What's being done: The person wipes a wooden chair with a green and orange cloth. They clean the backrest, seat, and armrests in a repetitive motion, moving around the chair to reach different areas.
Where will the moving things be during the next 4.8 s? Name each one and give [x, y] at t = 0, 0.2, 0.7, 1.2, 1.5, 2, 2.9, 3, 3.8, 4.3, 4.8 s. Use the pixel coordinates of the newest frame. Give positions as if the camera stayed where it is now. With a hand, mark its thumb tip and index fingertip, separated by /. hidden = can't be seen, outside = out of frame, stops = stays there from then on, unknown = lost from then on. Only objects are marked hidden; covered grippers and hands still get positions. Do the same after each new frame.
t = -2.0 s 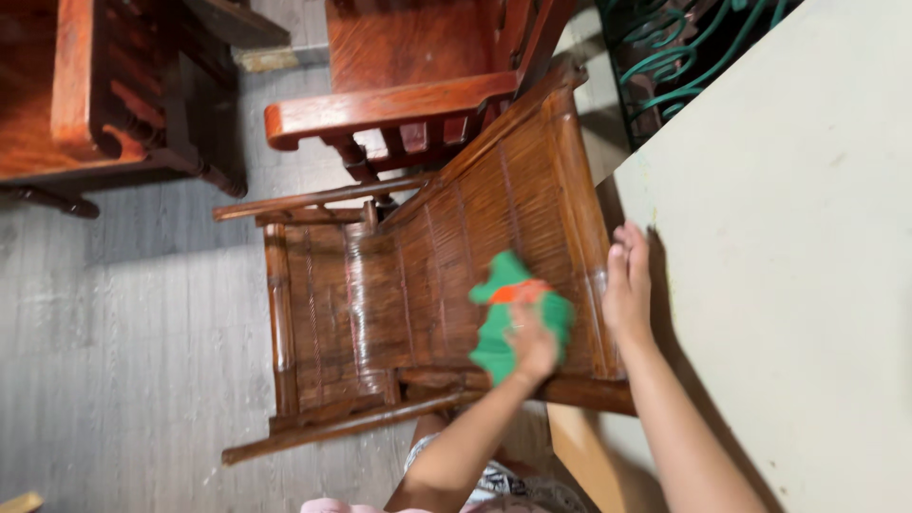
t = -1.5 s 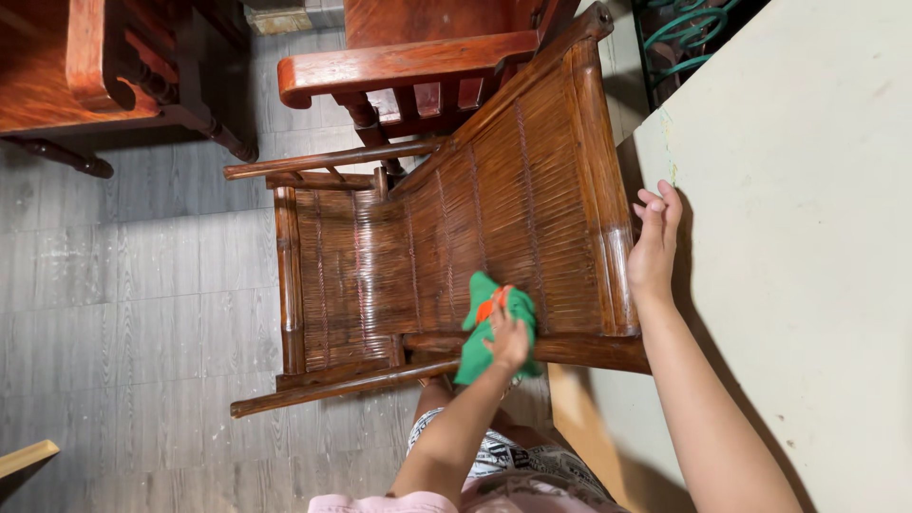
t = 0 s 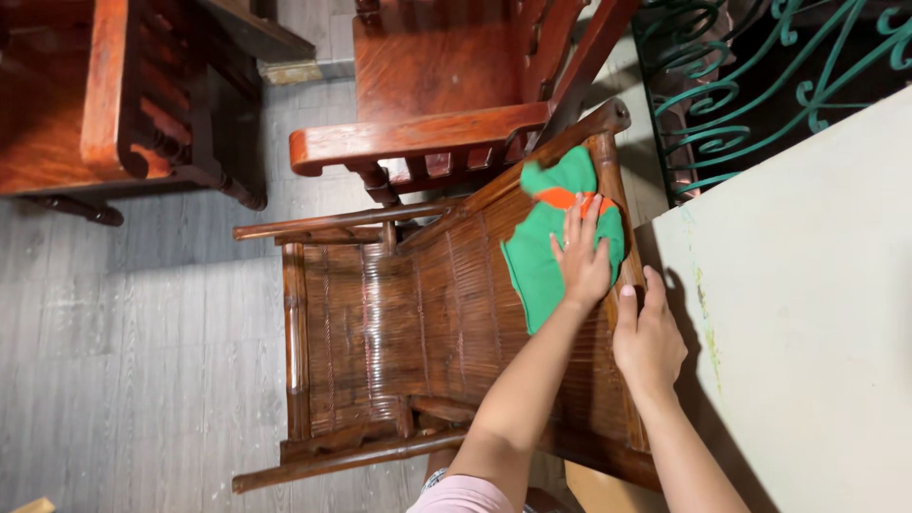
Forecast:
green and orange cloth: [561, 238] [507, 264] [566, 170] [528, 192] [546, 156] [466, 321] [498, 381] [542, 388] [552, 247] [486, 267] [465, 309]
left hand: [599, 246]/[594, 205] [524, 240]/[522, 217] [603, 184]/[605, 131] [560, 168]/[544, 145] [563, 143]/[573, 107] [475, 305]/[466, 301] [512, 387]/[509, 360] [573, 422]/[575, 381] [570, 285]/[585, 239] [517, 249]/[505, 230] [485, 274]/[474, 258]
right hand: [629, 290]/[651, 268] [629, 289]/[652, 266] [602, 269]/[631, 228] [588, 199]/[619, 164] [587, 196]/[616, 166] [587, 192]/[614, 165] [594, 202]/[620, 177] [596, 201]/[622, 175] [605, 200]/[624, 177] [600, 190]/[622, 169] [603, 191]/[622, 171]

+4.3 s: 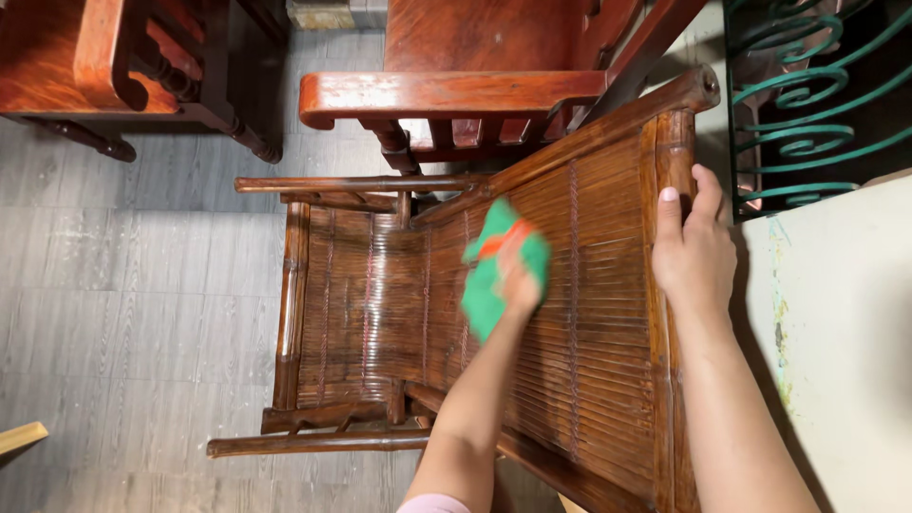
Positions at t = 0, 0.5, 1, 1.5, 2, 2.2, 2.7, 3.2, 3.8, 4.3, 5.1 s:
green and orange cloth: [503, 268] [473, 312] [545, 364] [507, 403] [481, 377] [520, 320] [524, 294] [629, 180] [617, 143] [561, 229] [576, 368]
left hand: [542, 251]/[531, 227] [501, 274]/[490, 254] [584, 398]/[571, 353] [554, 432]/[533, 381] [519, 365]/[501, 341] [567, 317]/[551, 284] [564, 278]/[550, 250] [706, 224]/[709, 167] [689, 113]/[659, 76] [601, 225]/[590, 191] [626, 396]/[613, 345]
right hand: [669, 195]/[701, 169] [671, 196]/[700, 171] [672, 199]/[697, 175] [673, 197]/[696, 180] [684, 197]/[703, 180] [668, 206]/[697, 183] [671, 224]/[705, 180] [705, 196]/[737, 163] [700, 192]/[727, 160] [694, 191]/[719, 162] [698, 192]/[708, 170]

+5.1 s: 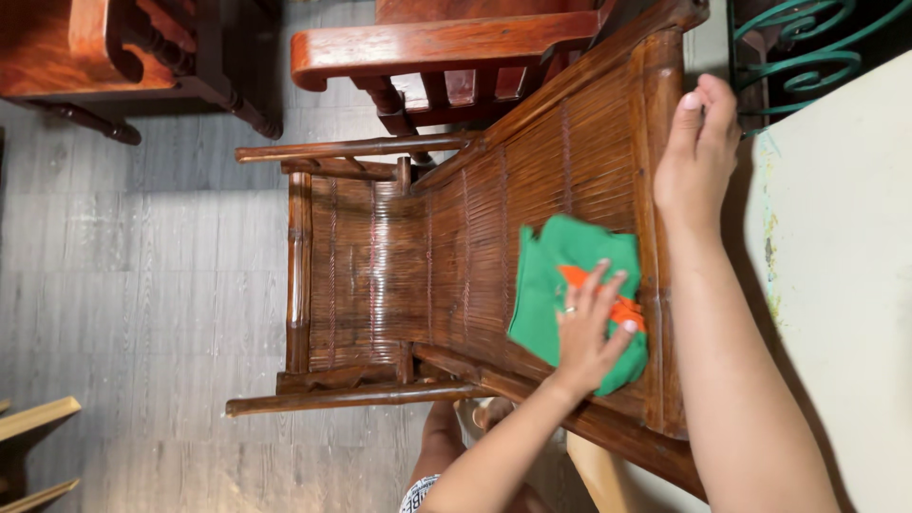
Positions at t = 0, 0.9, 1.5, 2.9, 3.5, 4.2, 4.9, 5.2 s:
green and orange cloth: [577, 301] [556, 301] [602, 382] [725, 465] [706, 465] [673, 452] [596, 452] [682, 476]
left hand: [628, 324]/[613, 276] [609, 324]/[600, 280] [657, 404]/[654, 351] [800, 504]/[802, 469] outside/[799, 489] [738, 487]/[732, 455] [640, 471]/[615, 425] [718, 498]/[744, 478]
right hand: [692, 101]/[704, 80] [700, 105]/[692, 93] [694, 397]/[738, 345] outside outside outside outside/[803, 493] outside/[778, 459]

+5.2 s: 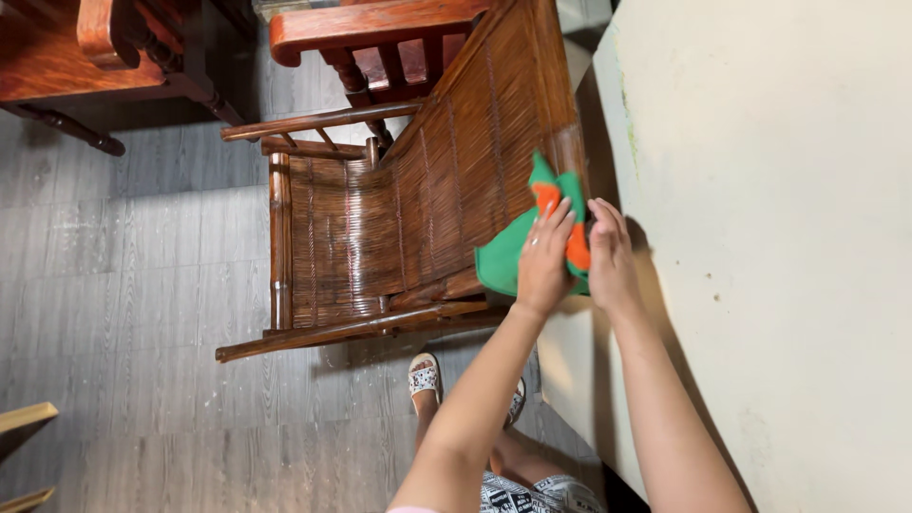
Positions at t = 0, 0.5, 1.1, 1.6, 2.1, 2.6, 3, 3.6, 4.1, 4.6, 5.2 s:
green and orange cloth: [540, 235] [489, 263] [459, 275] [441, 285] [532, 239] [444, 289] [540, 237] [479, 254] [486, 170] [499, 105] [504, 60]
left hand: [571, 258]/[569, 212] [513, 266]/[500, 232] [479, 285]/[469, 262] [449, 276]/[445, 267] [575, 266]/[575, 233] [471, 300]/[451, 274] [576, 266]/[581, 230] [501, 223]/[477, 197] [511, 151]/[495, 110] [528, 81]/[509, 39] [529, 52]/[520, 8]
right hand: [599, 222]/[592, 201] [594, 225]/[590, 202] [578, 224]/[581, 206] [574, 218]/[580, 204] [587, 236]/[597, 203] [584, 230]/[595, 200] [584, 229]/[597, 205] [549, 175]/[596, 156] [557, 55]/[573, 65] [559, 30]/[567, 72] [552, 14]/[552, 50]

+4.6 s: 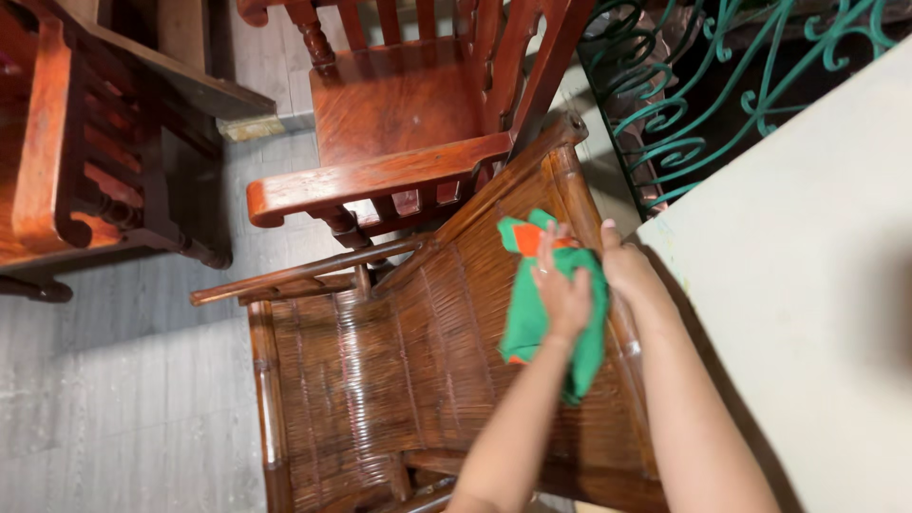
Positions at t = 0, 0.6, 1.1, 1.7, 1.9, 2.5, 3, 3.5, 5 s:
green and orange cloth: [553, 299] [550, 247] [547, 240] [519, 194] [503, 218] [470, 247] [496, 195] [444, 271] [437, 249]
left hand: [583, 271]/[553, 226] [576, 237]/[560, 192] [570, 226]/[554, 188] [540, 149]/[535, 142] [510, 159]/[505, 165] [476, 208]/[457, 199] [528, 176]/[519, 156] [455, 247]/[451, 238] [453, 227]/[445, 222]
right hand: [612, 220]/[617, 247] [595, 192]/[590, 215] [592, 189]/[582, 204] [591, 180]/[585, 202] [591, 181]/[586, 202] [591, 178]/[588, 204] [586, 180]/[595, 202] [549, 181]/[573, 157] [465, 197]/[480, 179]

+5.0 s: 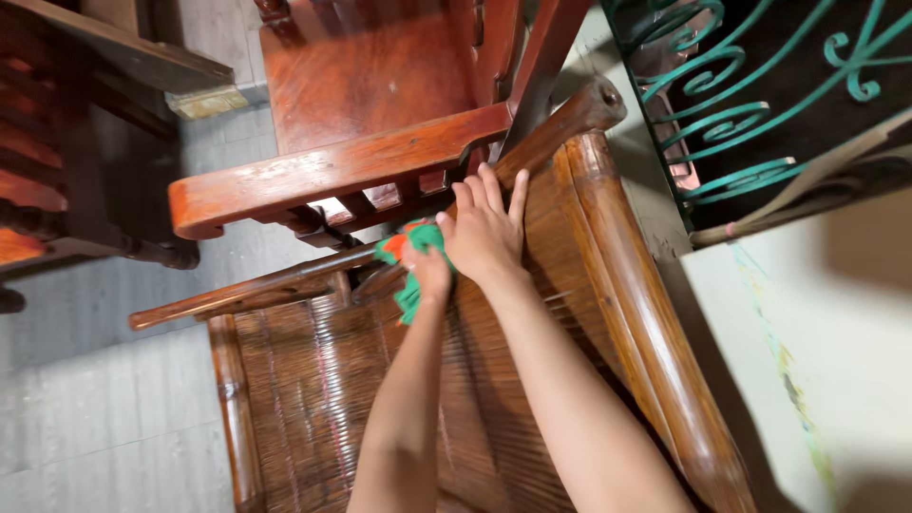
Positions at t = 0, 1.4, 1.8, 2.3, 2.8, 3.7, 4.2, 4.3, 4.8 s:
green and orange cloth: [415, 262] [613, 444] [645, 507] outside [597, 445] [553, 474] outside outside outside
left hand: [433, 234]/[423, 226] [666, 449]/[636, 373] [675, 446]/[642, 374] outside/[704, 508] [632, 412]/[592, 349] [569, 440]/[543, 384] outside outside/[539, 492] outside/[676, 421]
right hand: [441, 213]/[462, 185] [698, 330]/[689, 292] [708, 325]/[696, 290] [708, 327]/[696, 290] [712, 334]/[706, 288] [713, 338]/[701, 298] [708, 349]/[695, 306] [713, 347]/[700, 305] [697, 348]/[691, 300]

